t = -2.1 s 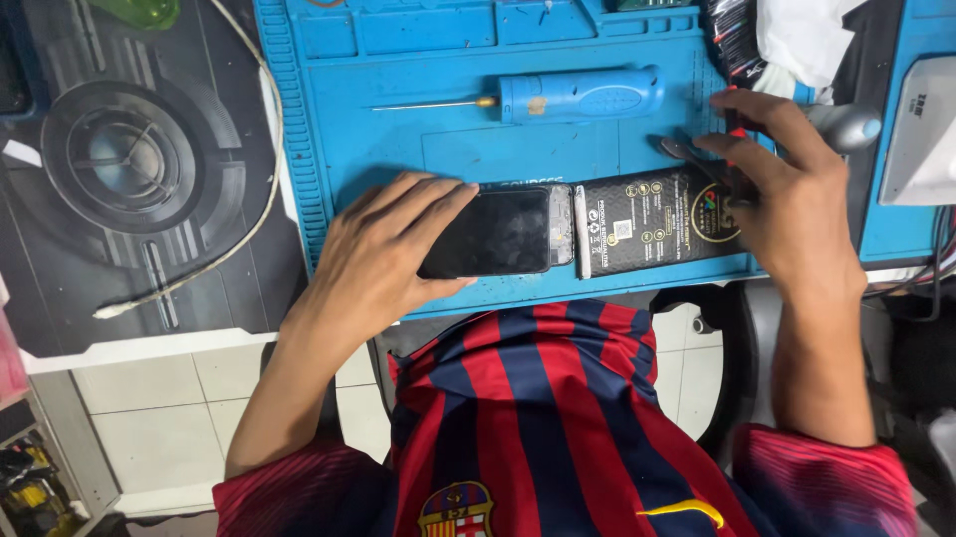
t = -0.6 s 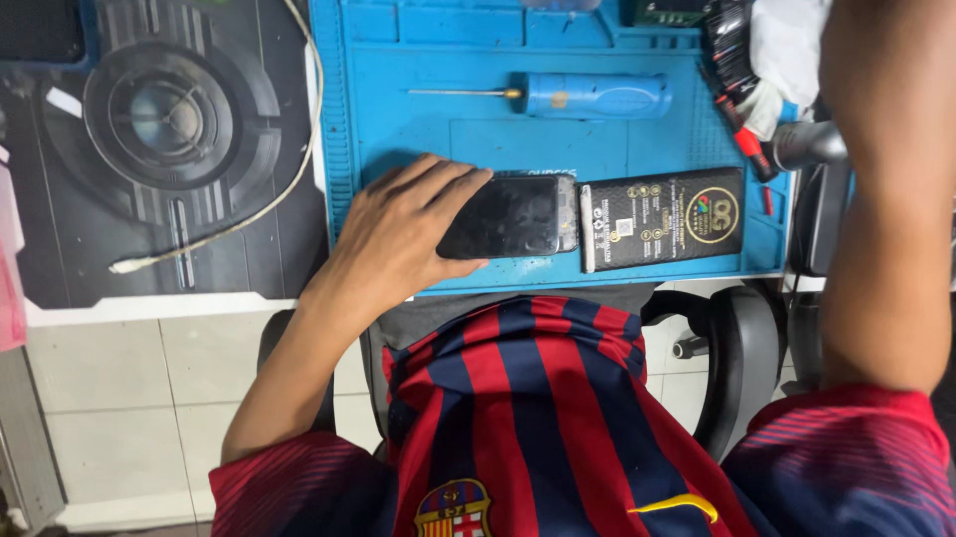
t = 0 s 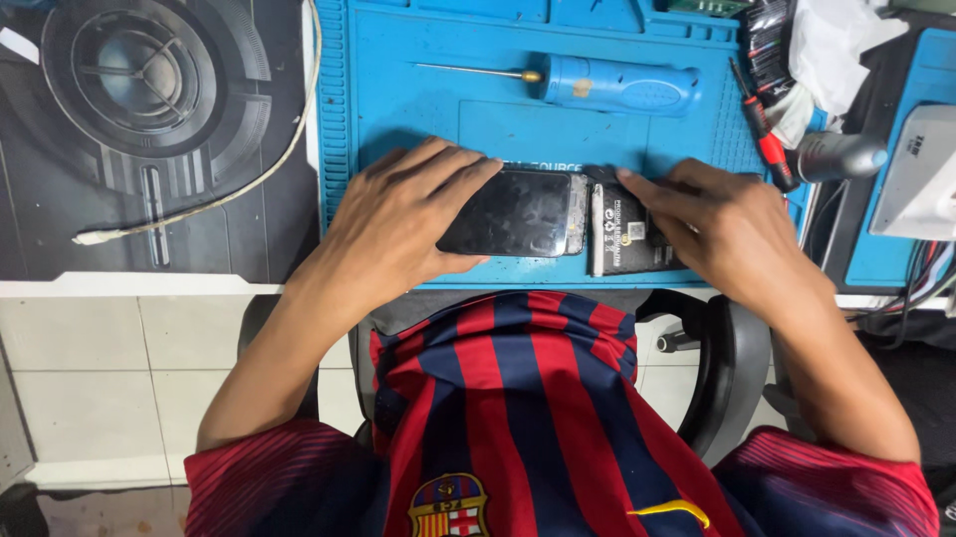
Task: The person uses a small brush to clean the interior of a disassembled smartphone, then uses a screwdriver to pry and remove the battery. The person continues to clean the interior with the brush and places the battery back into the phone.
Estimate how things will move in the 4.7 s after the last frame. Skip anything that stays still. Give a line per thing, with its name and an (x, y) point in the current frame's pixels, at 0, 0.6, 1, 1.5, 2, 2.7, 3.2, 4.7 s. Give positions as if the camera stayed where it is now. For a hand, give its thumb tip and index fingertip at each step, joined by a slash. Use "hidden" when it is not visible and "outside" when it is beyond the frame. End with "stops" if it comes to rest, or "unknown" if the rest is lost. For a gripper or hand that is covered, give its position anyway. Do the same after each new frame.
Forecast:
small black cleaning brush: (642, 182) (627, 249) (629, 247) (630, 233) (631, 197) (631, 226) (631, 261) (628, 196)
right hand: (662, 206)/(627, 173) (659, 248)/(617, 225) (658, 251)/(615, 231) (657, 241)/(621, 223) (662, 241)/(623, 220) (663, 243)/(618, 220) (668, 251)/(625, 232) (661, 243)/(629, 228)

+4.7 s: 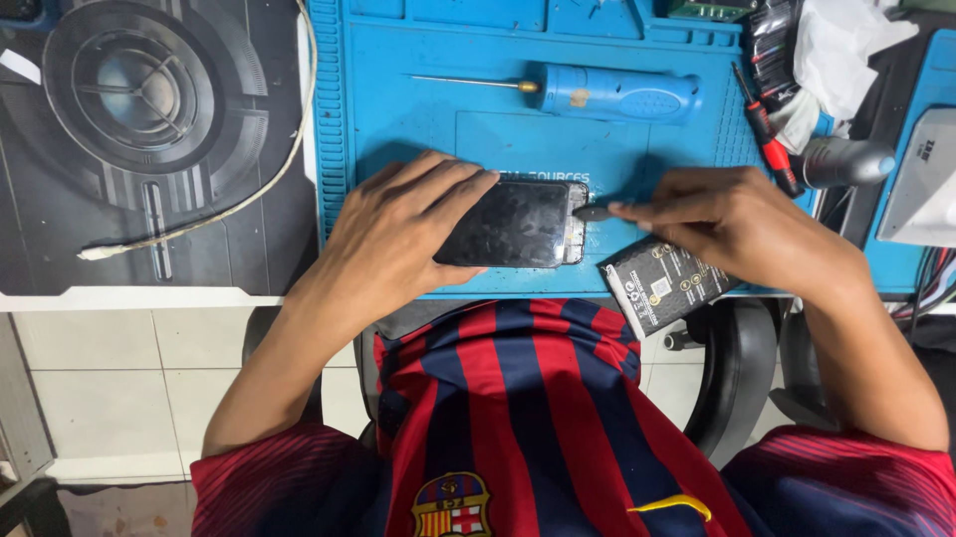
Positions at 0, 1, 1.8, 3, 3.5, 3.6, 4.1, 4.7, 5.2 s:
small black cleaning brush: (624, 207) (623, 234) (626, 189) (622, 202) (621, 200) (616, 241) (635, 173) (636, 179) (619, 214)
right hand: (657, 254)/(625, 239) (655, 246)/(622, 223) (656, 226)/(621, 199) (654, 250)/(615, 235) (655, 238)/(614, 217) (649, 238)/(613, 221) (670, 196)/(630, 180) (650, 201)/(632, 191) (654, 243)/(616, 222)

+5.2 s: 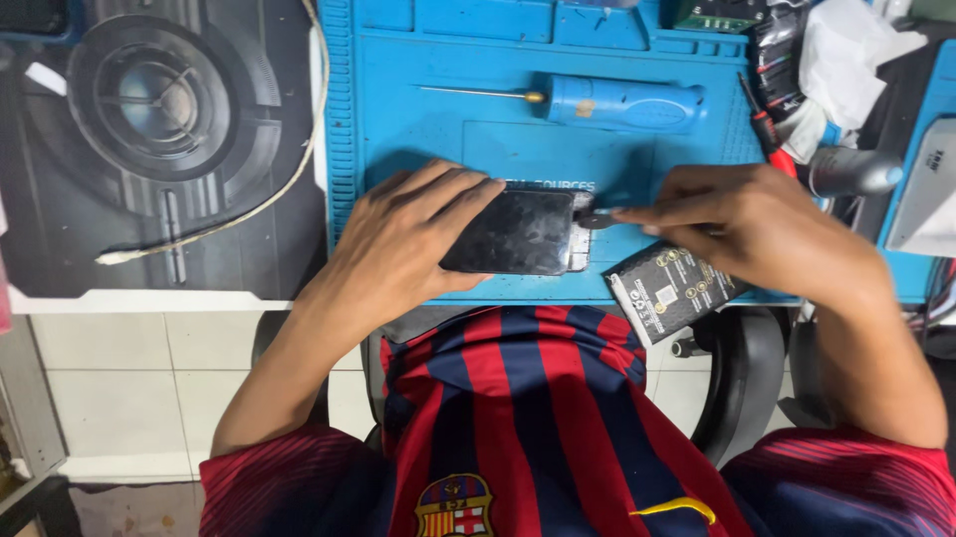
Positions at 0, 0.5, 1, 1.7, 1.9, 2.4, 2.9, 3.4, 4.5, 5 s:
small black cleaning brush: (627, 216) (679, 237) (771, 162) (656, 249) (647, 253) (641, 242) (633, 241) (624, 252) (641, 250) (629, 255)
flat black box with gold logo: (687, 274) (703, 268) (724, 171) (739, 146) stops
phone screen panel with silver back: (499, 231) (501, 223) (498, 217) (494, 215) stops
dark smartphone body frame: (511, 230) (513, 220) (510, 215) (507, 212) stops
left hand: (482, 279)/(491, 182) (485, 273)/(491, 177) (482, 269)/(489, 170) (473, 271)/(489, 165) stops
right hand: (663, 246)/(624, 225) (687, 333)/(677, 239) (726, 220)/(723, 164) (673, 263)/(610, 242) (666, 262)/(601, 247) (675, 245)/(621, 247) (674, 245)/(610, 252) (653, 253)/(601, 248) (645, 272)/(609, 250) (636, 273)/(584, 249)

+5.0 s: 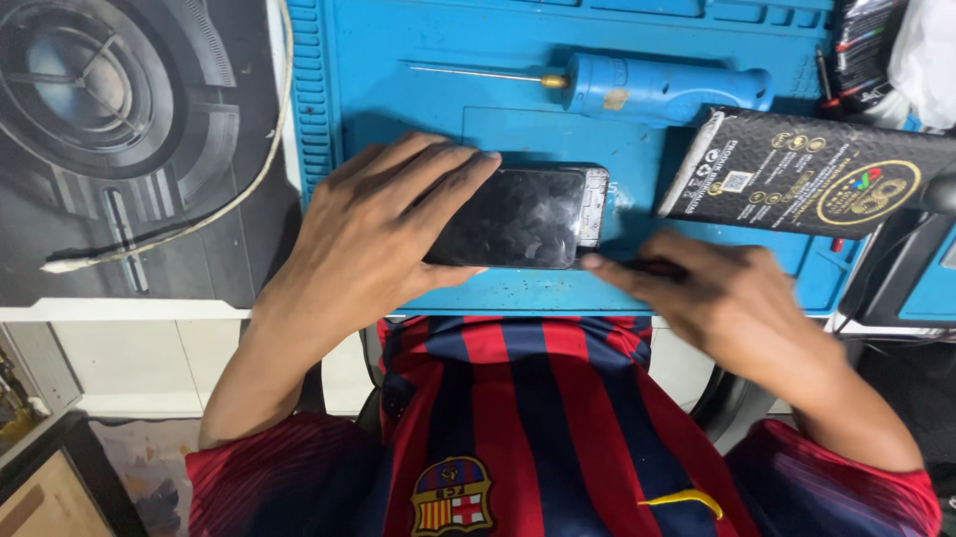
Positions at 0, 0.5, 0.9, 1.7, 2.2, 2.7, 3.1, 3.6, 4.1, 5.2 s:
small black cleaning brush: (645, 267) (649, 264) (660, 276) (652, 242) (665, 224) (679, 191) (674, 197) (679, 204) (656, 251) (557, 260)
right hand: (651, 284)/(596, 258) (656, 282)/(589, 245) (660, 287)/(617, 267) (667, 276)/(631, 270) (673, 249)/(638, 231) (678, 222)/(636, 201) (677, 228)/(635, 203) (687, 238)/(634, 210) (691, 262)/(635, 239) (519, 284)/(548, 162)

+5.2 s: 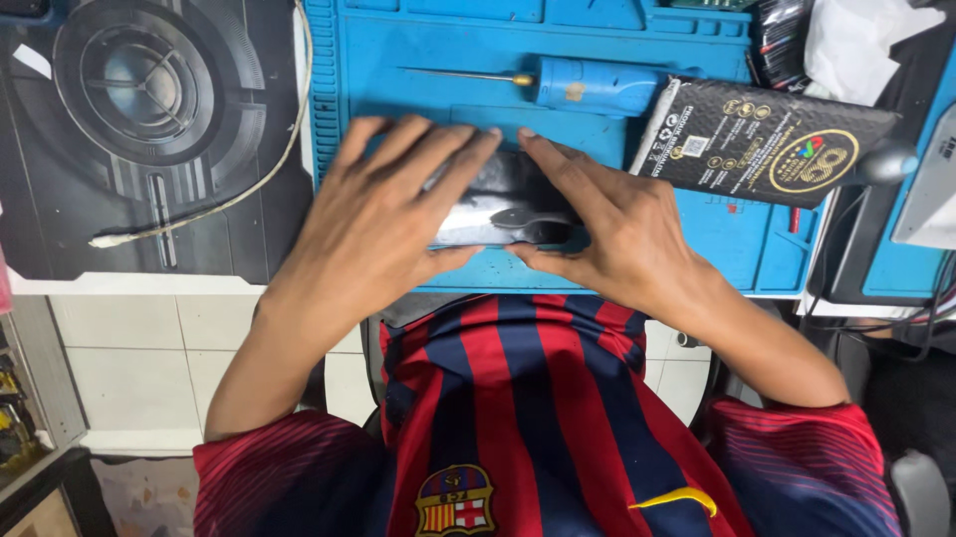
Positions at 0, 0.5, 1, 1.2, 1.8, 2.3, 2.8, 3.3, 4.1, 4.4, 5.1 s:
small black cleaning brush: (544, 222) (600, 222) (710, 198) (770, 180) (815, 198) (792, 241) (912, 282) (854, 272) (697, 217) (688, 214) (642, 159)
flat black box with gold logo: (756, 143) (756, 143) (756, 143) (731, 149) (760, 159) (770, 167) (734, 198) stops
phone screen panel with silver back: (487, 197) (503, 192) (563, 196) (591, 201) (729, 232) (743, 220) (735, 211) (709, 210) (651, 195) (643, 189) (591, 165)
left hand: (469, 254)/(482, 133) (509, 286)/(461, 64) (573, 271)/(572, 111) (588, 269)/(605, 110) (669, 279)/(750, 152) (671, 270)/(763, 145) (675, 257)/(759, 148) (667, 257)/(731, 148) (463, 253)/(477, 131) (465, 260)/(473, 135) (443, 261)/(415, 135)
right hand: (513, 253)/(531, 130) (542, 245)/(576, 128) (614, 244)/(666, 110) (704, 209)/(764, 94) (756, 255)/(818, 120) (728, 277)/(810, 119) (839, 298)/(918, 197) (787, 280)/(841, 185) (670, 244)/(673, 149) (664, 246)/(671, 150) (652, 165)/(619, 157)

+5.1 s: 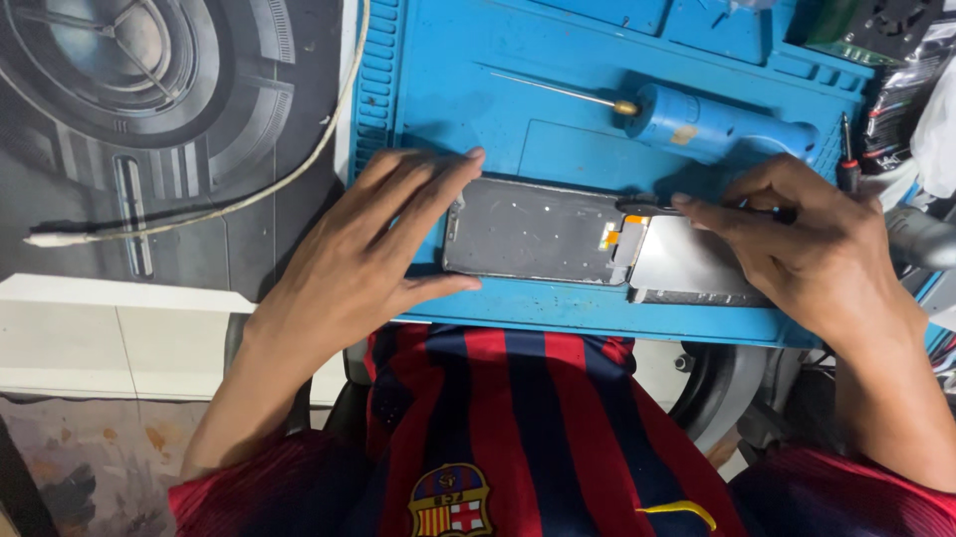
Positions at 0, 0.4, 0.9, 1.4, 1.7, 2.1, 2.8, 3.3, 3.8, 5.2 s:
small black cleaning brush: (708, 210) (628, 201) (608, 211) (567, 203) (543, 250) (542, 285) (652, 288) (641, 306) (632, 321) (652, 283)
dark smartphone body frame: (541, 234) (541, 229) (537, 236) (518, 243) (511, 243) (533, 242) (540, 238) (543, 233) stops
left hand: (477, 298)/(471, 159) (481, 296)/(467, 157) (482, 296)/(449, 141) (472, 295)/(421, 130) (456, 298)/(433, 153) (450, 293)/(447, 153) (453, 293)/(455, 150) (462, 283)/(461, 145) (462, 282)/(463, 144) (456, 288)/(456, 148)
right hand: (715, 216)/(686, 205) (646, 219)/(608, 196) (636, 241)/(592, 211) (569, 241)/(527, 219) (546, 273)/(507, 248) (559, 306)/(520, 279) (648, 313)/(613, 278) (660, 341)/(623, 296) (639, 344)/(618, 306) (635, 320)/(617, 275)

